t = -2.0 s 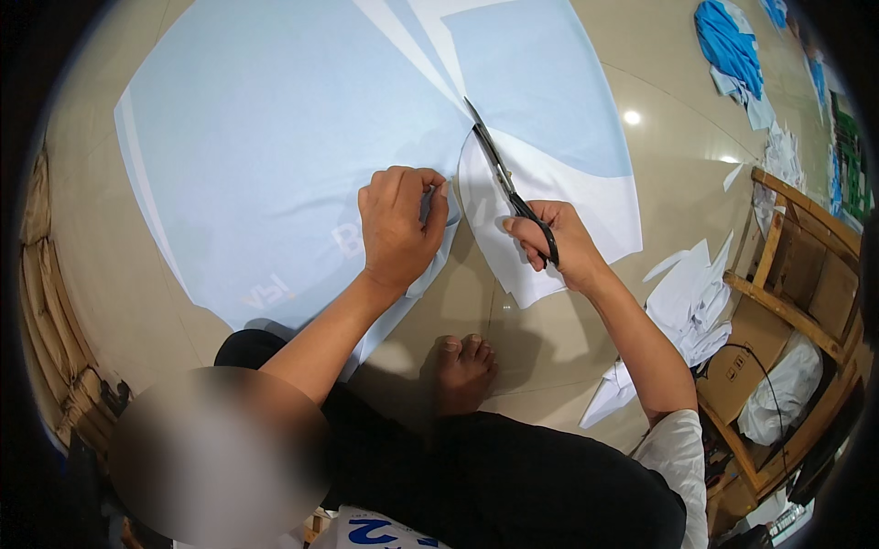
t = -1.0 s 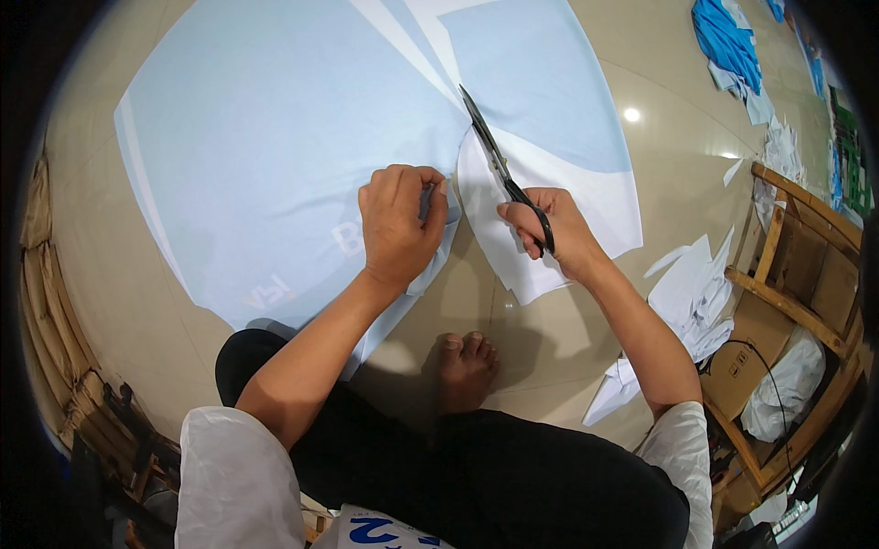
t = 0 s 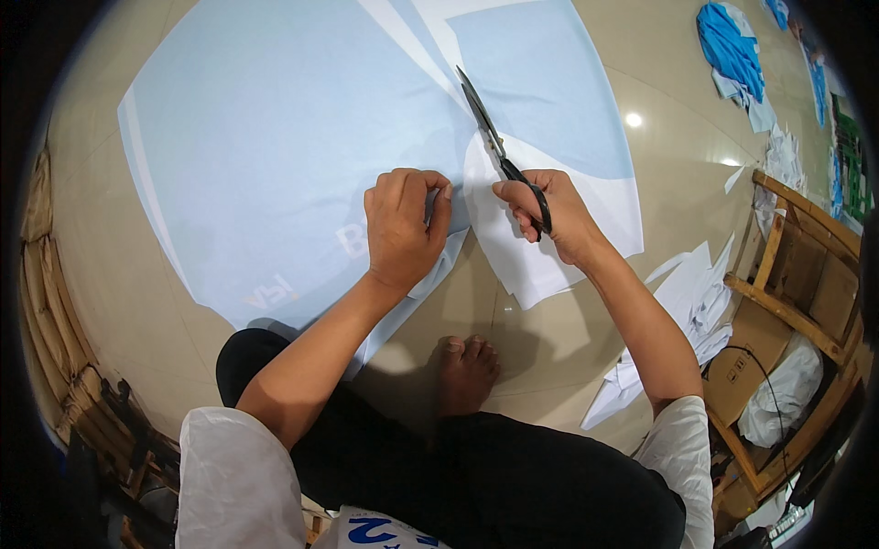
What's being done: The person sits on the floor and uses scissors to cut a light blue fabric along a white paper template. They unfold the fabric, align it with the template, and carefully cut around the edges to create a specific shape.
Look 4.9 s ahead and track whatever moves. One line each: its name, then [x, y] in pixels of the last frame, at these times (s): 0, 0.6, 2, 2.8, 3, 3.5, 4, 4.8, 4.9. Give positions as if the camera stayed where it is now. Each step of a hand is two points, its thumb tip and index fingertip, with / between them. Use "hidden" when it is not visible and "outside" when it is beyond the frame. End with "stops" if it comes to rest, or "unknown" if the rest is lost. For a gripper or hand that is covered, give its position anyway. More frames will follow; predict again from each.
black tailor scissors: [501, 155] [494, 146] [485, 126] [472, 104] [473, 106] [464, 84] [460, 74] [444, 47] [443, 43]
blue jersey panel with BSI and API logos: [298, 158] [298, 158] [299, 157] [296, 152] [297, 150] [296, 132] [296, 127] [293, 122] [292, 120]
left hand: [446, 195]/[443, 187] [445, 195]/[447, 184] [447, 197]/[449, 186] [448, 201]/[446, 193] [449, 204]/[446, 195] [450, 209]/[446, 199] stops
right hand: [495, 187]/[520, 209] [489, 181]/[510, 200] [482, 159]/[502, 171] [465, 133]/[492, 151] [463, 138]/[490, 155] [454, 112]/[486, 134] [448, 102]/[483, 123] [434, 69]/[462, 90] [431, 64]/[459, 86]

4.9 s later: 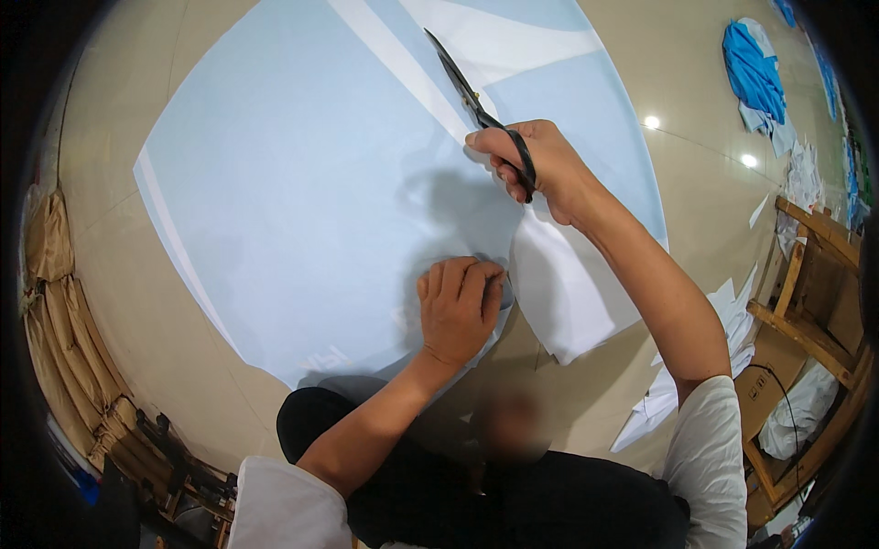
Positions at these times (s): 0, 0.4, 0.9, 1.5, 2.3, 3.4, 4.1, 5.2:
black tailor scissors: [482, 115] [477, 108] [464, 88] [449, 63] [438, 46] [415, 14] outside outside
right hand: [471, 141]/[501, 163] [469, 137]/[501, 158] [458, 116]/[491, 132] [440, 86]/[471, 106] [426, 67]/[458, 88] [405, 37]/[438, 48] [393, 15]/[427, 25] outside/[417, 5]

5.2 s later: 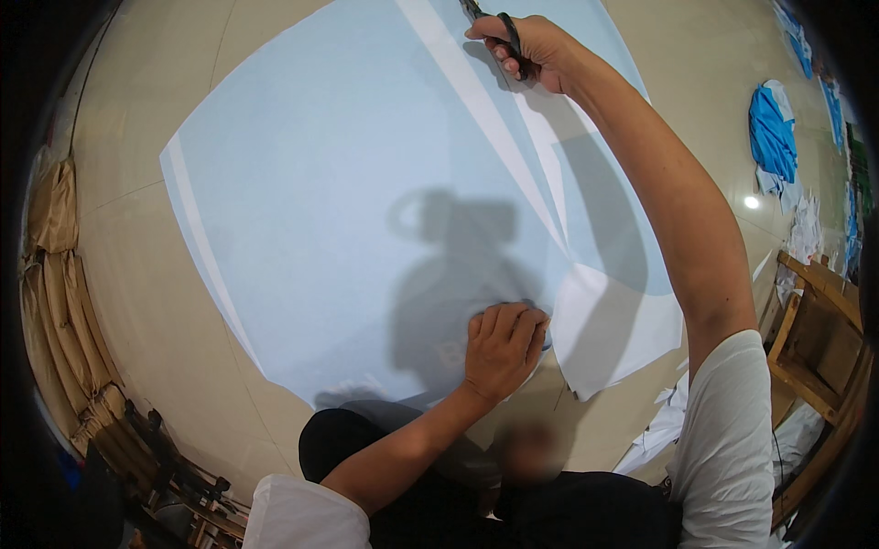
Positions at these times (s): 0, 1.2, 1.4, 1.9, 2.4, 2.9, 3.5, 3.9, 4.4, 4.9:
black tailor scissors: [485, 21] [488, 7] [536, 2] [706, 320] [667, 420] [656, 428] [661, 463] [658, 464] [654, 466] [650, 468]
blue jersey panel with BSI and API logos: [367, 210] [364, 207] [365, 205] [357, 214] [275, 218] [336, 290] outside outside outside [265, 505]
left hand: [541, 327]/[542, 319] [540, 324]/[539, 317] [533, 320]/[532, 313] [480, 286]/[459, 271] [270, 290]/[266, 267] [216, 293]/[246, 247] unknown
right hand: [464, 32]/[494, 45] [472, 8]/[492, 25] [510, 22]/[534, 49] [678, 325]/[680, 344] [628, 391]/[635, 402] [616, 400]/[633, 403] [595, 403]/[615, 386] outside unknown

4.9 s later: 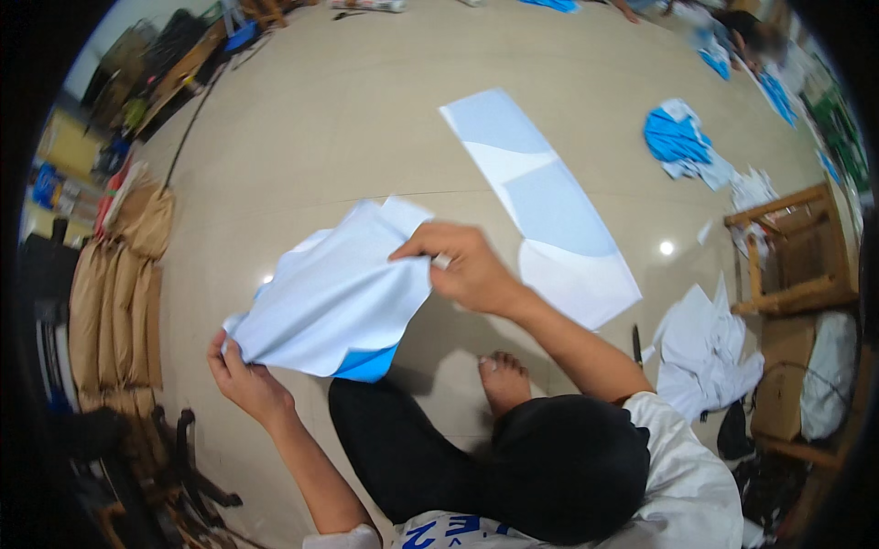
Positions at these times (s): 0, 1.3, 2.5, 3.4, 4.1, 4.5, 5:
blue jersey panel with BSI and API logos: [336, 295] [354, 281] [354, 281] [348, 292] [304, 348] [259, 423] [297, 418]
plain blue jersey panel: [365, 364] hidden hidden [427, 303] [451, 259] [448, 312] [443, 298]
left hand: [229, 338]/[222, 329] [423, 324]/[407, 314] [396, 305]/[393, 304] [410, 304]/[413, 310] [221, 410]/[222, 394] [155, 503]/[151, 474] [223, 440]/[207, 430]
right hand: [434, 269]/[402, 257] [411, 305]/[416, 307] [418, 312]/[427, 326] [415, 318]/[417, 317] [536, 197]/[525, 196] [509, 213]/[505, 216] [442, 301]/[434, 293]

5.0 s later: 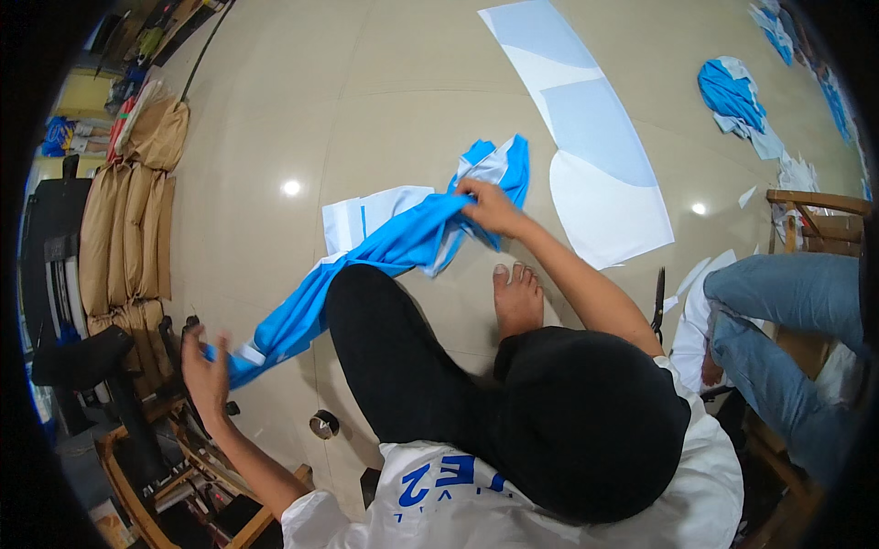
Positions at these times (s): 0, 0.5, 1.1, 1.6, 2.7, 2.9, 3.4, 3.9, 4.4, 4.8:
blue jersey panel with BSI and API logos: [293, 323] [276, 333] [369, 245] [351, 224] [470, 129] [375, 88] [340, 139] [355, 174] [366, 187] [377, 199]
plain blue jersey panel: [460, 206] [679, 13] [734, 96] stops
left hand: [214, 348]/[199, 339] [175, 359]/[180, 348] [307, 213]/[308, 210] [327, 263]/[321, 189] [245, 213]/[245, 202] [147, 229]/[145, 213] [209, 309]/[204, 295] [265, 295]/[265, 297] [251, 328]/[243, 318] [227, 296]/[218, 283]

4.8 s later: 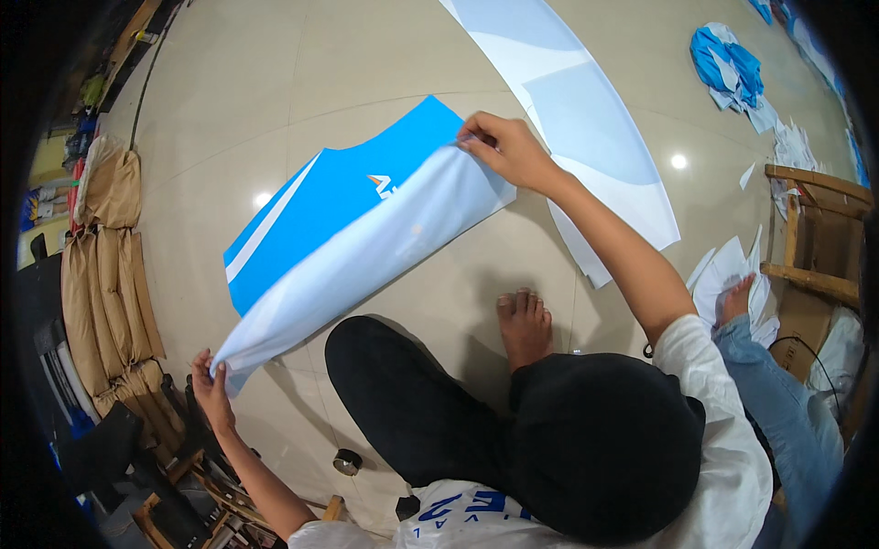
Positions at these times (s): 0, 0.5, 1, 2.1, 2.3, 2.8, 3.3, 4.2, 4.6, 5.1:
blue jersey panel with BSI and API logos: [357, 240] [359, 223] [363, 222] [370, 212] [368, 215] [368, 212] [369, 212] [369, 206] stops
left hand: [223, 362]/[210, 350] [213, 289]/[209, 279] [222, 266]/[221, 257] [348, 165]/[340, 155] [350, 163]/[344, 157] [346, 163]/[340, 161] [319, 161]/[315, 164] [318, 152]/[316, 157] [317, 153]/[314, 157] [315, 155]/[304, 152]
right hand: [467, 144]/[465, 139] [430, 111]/[434, 108] [430, 109]/[435, 103] [434, 108]/[439, 98] [435, 109]/[440, 98] [439, 110]/[442, 98] [444, 109]/[447, 97] [442, 101]/[449, 88] stops

